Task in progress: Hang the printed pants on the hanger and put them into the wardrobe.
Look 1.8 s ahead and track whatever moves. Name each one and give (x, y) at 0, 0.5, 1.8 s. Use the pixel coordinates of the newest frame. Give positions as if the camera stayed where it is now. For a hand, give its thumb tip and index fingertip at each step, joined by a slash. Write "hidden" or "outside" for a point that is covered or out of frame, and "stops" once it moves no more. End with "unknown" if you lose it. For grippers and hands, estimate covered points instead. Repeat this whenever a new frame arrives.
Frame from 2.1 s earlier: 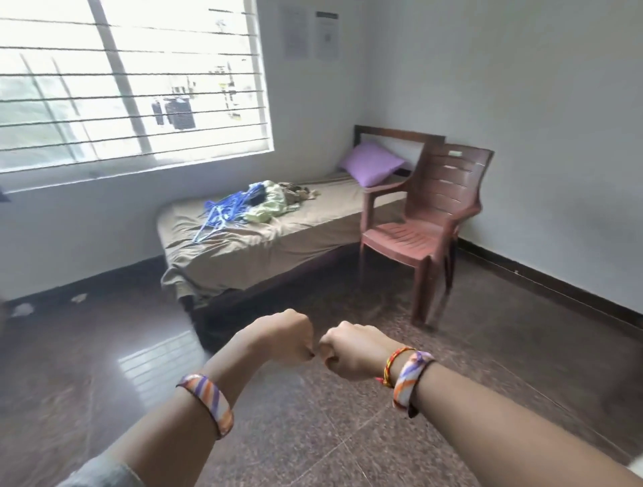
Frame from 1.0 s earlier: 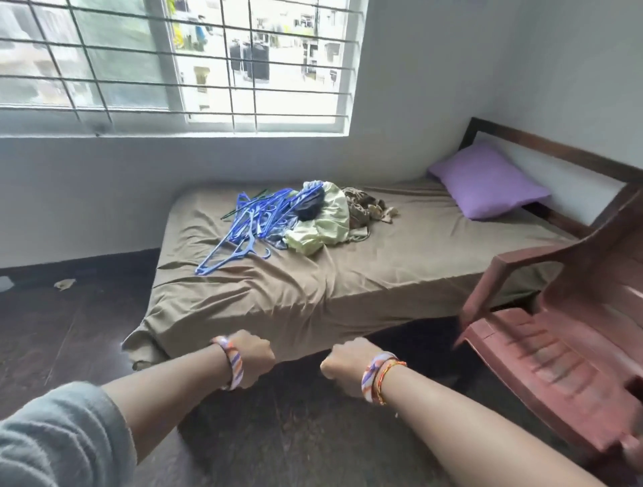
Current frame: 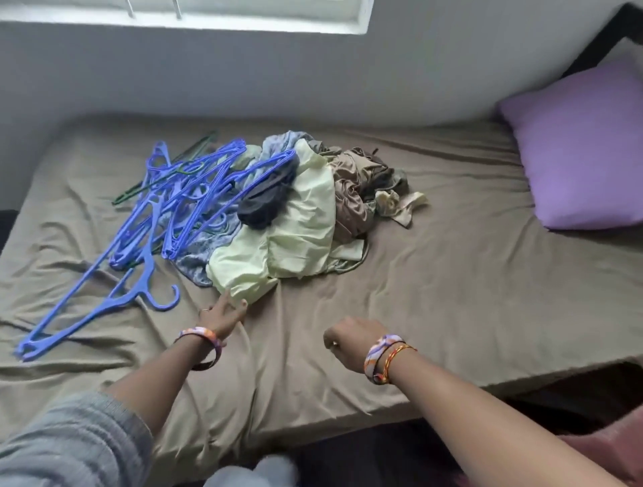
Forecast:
blue printed pants: (204, 256) (204, 256) (324, 232)
light green shirt: (291, 231) (295, 227) (297, 254)
left hand: (246, 301)/(231, 286) (261, 259)/(263, 263) (357, 268)/(343, 277)
right hand: (333, 339)/(324, 337) (307, 270)/(307, 283) (338, 206)/(326, 225)

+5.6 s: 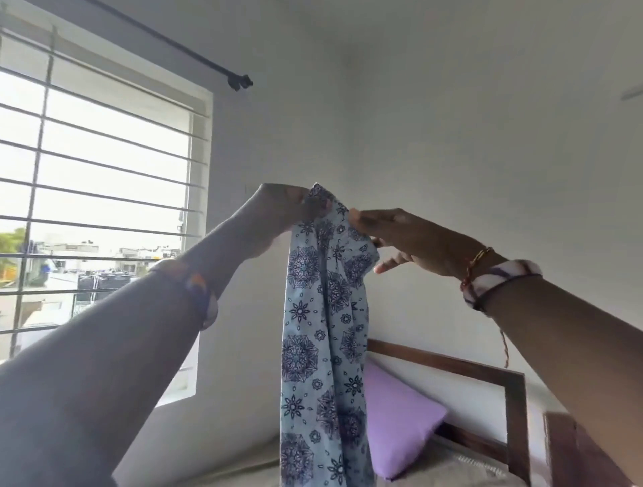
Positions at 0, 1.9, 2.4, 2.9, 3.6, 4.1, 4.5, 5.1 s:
blue printed pants: (325, 346) outside outside outside outside outside outside outside
right hand: (350, 216)/(332, 224) outside unknown

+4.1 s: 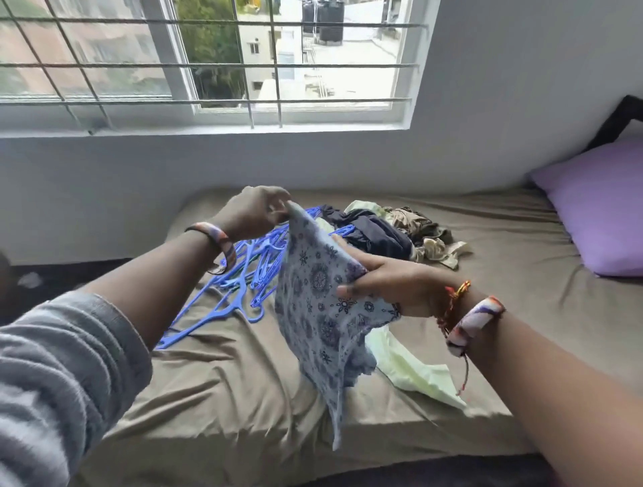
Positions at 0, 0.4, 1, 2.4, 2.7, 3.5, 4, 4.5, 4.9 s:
blue printed pants: (323, 311) (304, 311) (281, 324) (273, 333) (261, 313) (271, 234) (336, 211) (339, 155) (296, 145)
light blue plastic hanger: (216, 301) (227, 280) (231, 305) (254, 329) (279, 320) (218, 131) (313, 65) outside outside
left hand: (291, 219)/(289, 205) (229, 305)/(228, 295) (218, 327)/(214, 327) (232, 340)/(238, 327) (240, 299)/(247, 285) (226, 174)/(222, 188) (308, 128)/(292, 140) (279, 54)/(286, 76) (273, 52)/(264, 59)
right hand: (337, 296)/(320, 240) (303, 270)/(320, 236) (269, 297)/(286, 287) (264, 339)/(259, 337) (286, 337)/(282, 331) (286, 164)/(276, 161) (398, 120)/(387, 118) (428, 28)/(418, 19) (420, 8)/(413, 16)

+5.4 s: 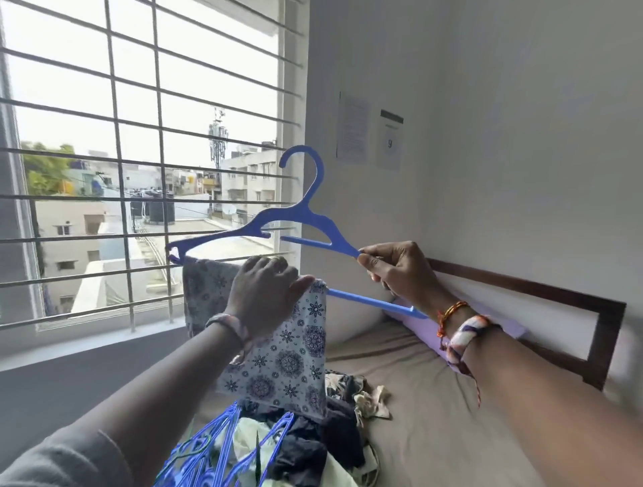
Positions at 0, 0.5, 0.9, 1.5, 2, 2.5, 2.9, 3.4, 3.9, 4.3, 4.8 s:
blue printed pants: (266, 341) (321, 317) (567, 334) hidden hidden hidden hidden hidden hidden hidden hidden
light blue plastic hanger: (296, 239) (334, 192) (556, 173) hidden hidden hidden hidden hidden hidden hidden hidden
left hand: (314, 268)/(293, 280) (385, 235)/(368, 229) (459, 176)/(443, 175) unknown
right hand: (360, 255)/(356, 255) (408, 209)/(400, 215) outside unknown

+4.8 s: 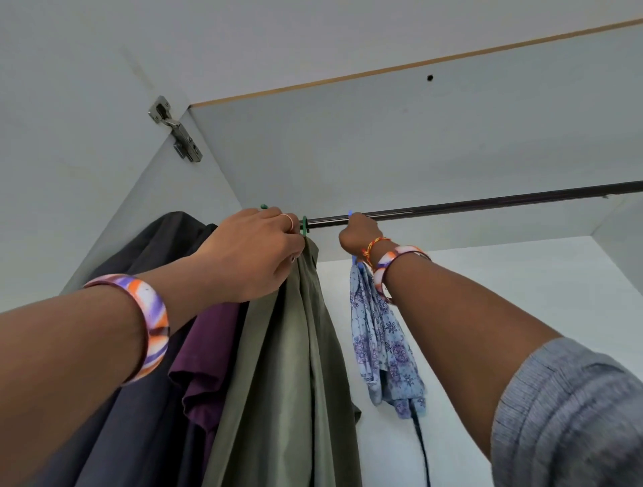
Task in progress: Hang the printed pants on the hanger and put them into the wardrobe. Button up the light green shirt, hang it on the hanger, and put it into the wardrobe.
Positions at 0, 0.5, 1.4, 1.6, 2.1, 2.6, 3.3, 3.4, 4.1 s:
blue printed pants: (385, 346) (322, 307) (325, 350) (325, 350) hidden hidden hidden hidden hidden
light blue plastic hanger: (354, 236) (317, 234) (314, 257) hidden hidden hidden hidden hidden hidden
left hand: (290, 252)/(284, 261) (270, 231)/(265, 242) outside unknown
right hand: (349, 232)/(348, 234) (307, 237)/(311, 241) outside unknown

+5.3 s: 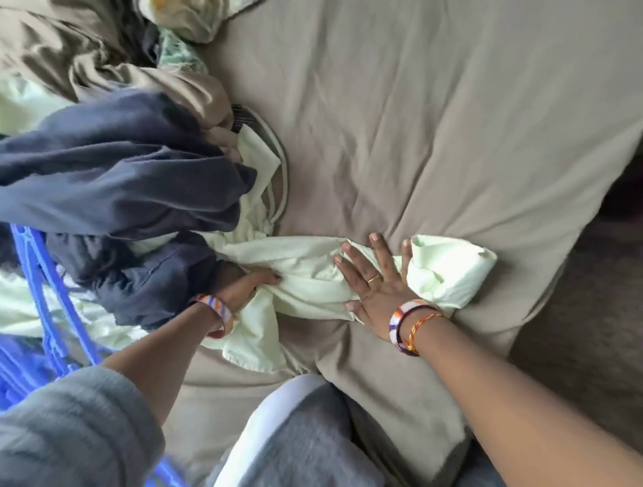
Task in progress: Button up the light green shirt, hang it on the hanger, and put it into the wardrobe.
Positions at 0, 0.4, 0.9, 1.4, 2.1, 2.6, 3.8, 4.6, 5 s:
light green shirt: (301, 281) (295, 276) (221, 362) (200, 340) (177, 316) (305, 328) hidden hidden hidden
dark navy garment: (126, 196) (126, 196) (126, 196) (126, 196) (126, 196) (126, 196) (320, 344) outside hidden
bunch of blue and green hangers: (35, 346) (35, 346) (43, 370) (12, 361) outside outside outside hidden hidden
left hand: (282, 276)/(270, 270) (277, 281)/(259, 297) (163, 372)/(76, 335) (73, 363)/(46, 308) (45, 360)/(31, 315) (142, 353)/(91, 311) (277, 351)/(289, 318) unknown
right hand: (351, 297)/(338, 253) (349, 294)/(341, 247) (161, 377)/(171, 359) (156, 369)/(129, 340) (259, 397)/(284, 338) (517, 477)/(551, 455) unknown

